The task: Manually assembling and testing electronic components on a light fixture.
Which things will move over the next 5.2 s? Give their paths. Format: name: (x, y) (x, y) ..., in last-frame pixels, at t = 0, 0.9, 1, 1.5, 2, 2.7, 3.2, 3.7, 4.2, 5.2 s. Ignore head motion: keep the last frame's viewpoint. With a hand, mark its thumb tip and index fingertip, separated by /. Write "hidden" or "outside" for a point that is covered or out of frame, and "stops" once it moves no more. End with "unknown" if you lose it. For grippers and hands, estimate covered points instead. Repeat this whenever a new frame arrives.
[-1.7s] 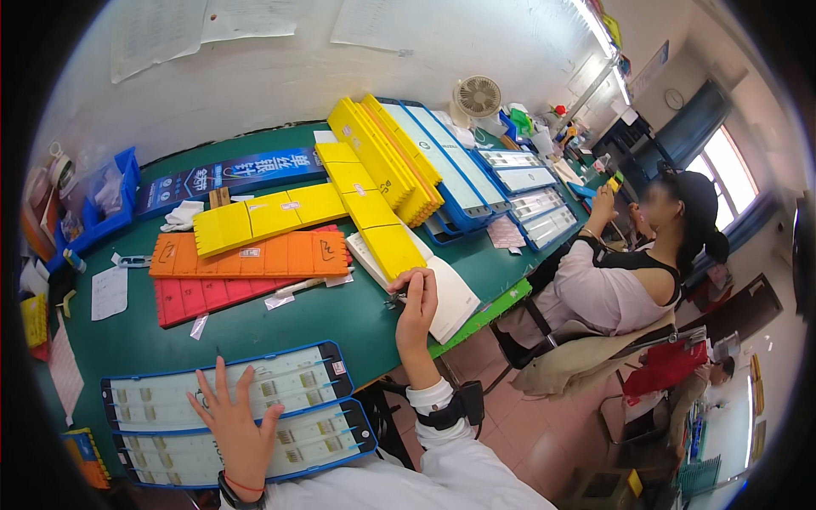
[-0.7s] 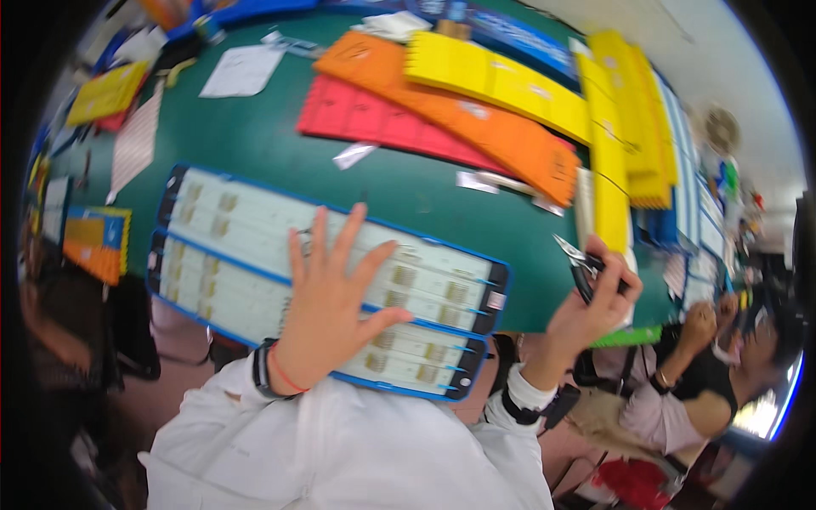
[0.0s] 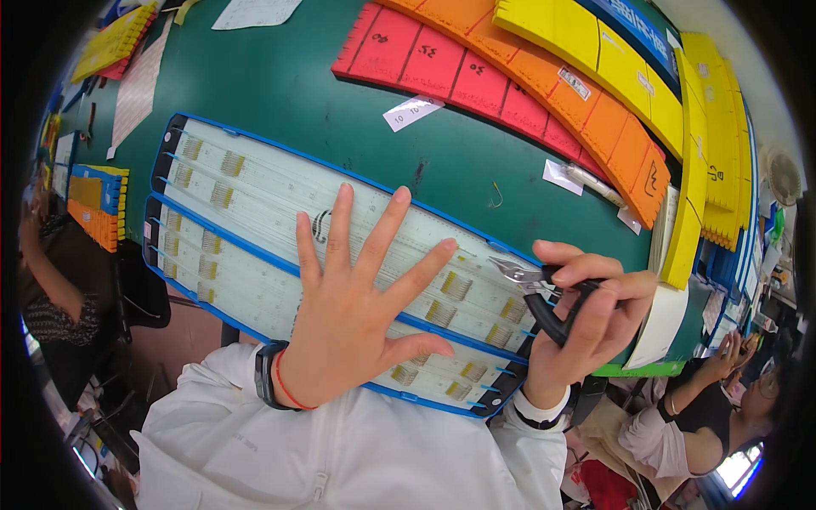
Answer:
black-handled pliers: (544, 291) (586, 333) (569, 328) (643, 334) (586, 247) (604, 256) (570, 241) (528, 243) (531, 251) (532, 254)
left hand: (451, 351)/(441, 252) (454, 341)/(440, 251) (453, 342)/(439, 251) (449, 345)/(437, 252) (454, 345)/(440, 252) (425, 332)/(433, 255) (441, 311)/(439, 231) (439, 316)/(437, 237) stops
right hand: (606, 296)/(614, 285) (652, 380)/(662, 336) (632, 380)/(645, 336) (701, 388)/(709, 350) (648, 253)/(647, 233) (676, 259)/(667, 237) (655, 233)/(635, 226) (604, 216)/(595, 229) (606, 222)/(601, 238) (605, 221)/(603, 240)

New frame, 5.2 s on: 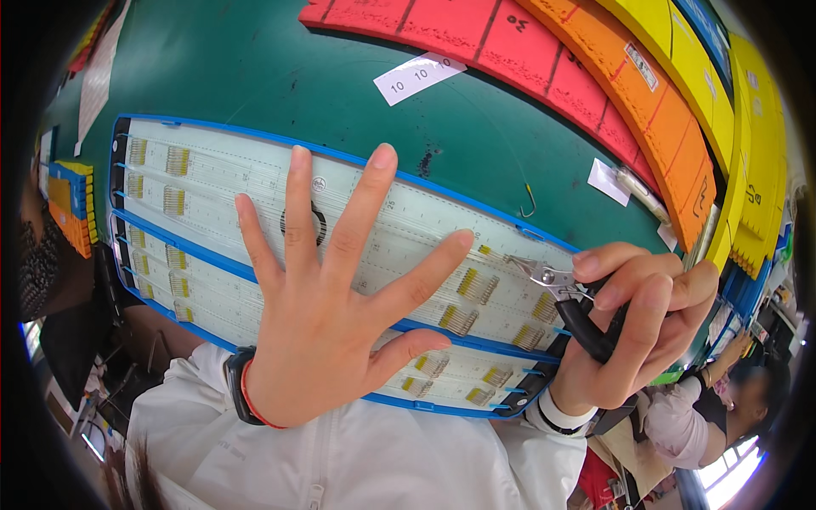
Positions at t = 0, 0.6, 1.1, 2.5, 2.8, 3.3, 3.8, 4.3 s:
black-handled pliers: (574, 298) (579, 302) (575, 303) (579, 300) (575, 300) (571, 292) (646, 280) (662, 286)
left hand: (444, 337)/(442, 245) (447, 340)/(447, 244) (445, 339)/(446, 244) (448, 337)/(446, 245) (448, 338)/(446, 246) (437, 335)/(446, 241) (438, 325)/(451, 224) (433, 325)/(443, 238)
right hand: (671, 283)/(659, 297) (683, 305)/(661, 303) (673, 300)/(659, 302) (678, 305)/(662, 300) (670, 298)/(658, 297) (672, 296)/(655, 304) (623, 248)/(637, 240) (536, 186)/(557, 192)

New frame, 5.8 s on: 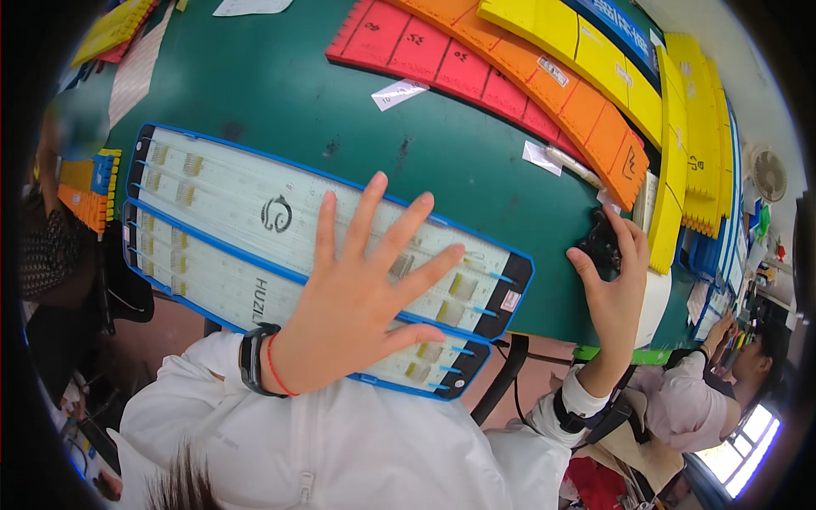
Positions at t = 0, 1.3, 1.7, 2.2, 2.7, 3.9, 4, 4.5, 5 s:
black-handled pliers: (600, 245) (548, 277) (547, 277) (546, 276) (543, 273) (543, 273) (543, 274) (544, 272) (582, 283)
right hand: (581, 250)/(615, 213) (628, 260)/(603, 261) (627, 258)/(602, 262) (632, 260)/(603, 263) (624, 253)/(597, 260) (625, 262)/(599, 262) (626, 263)/(598, 263) (623, 261)/(597, 263) (652, 294)/(632, 276)

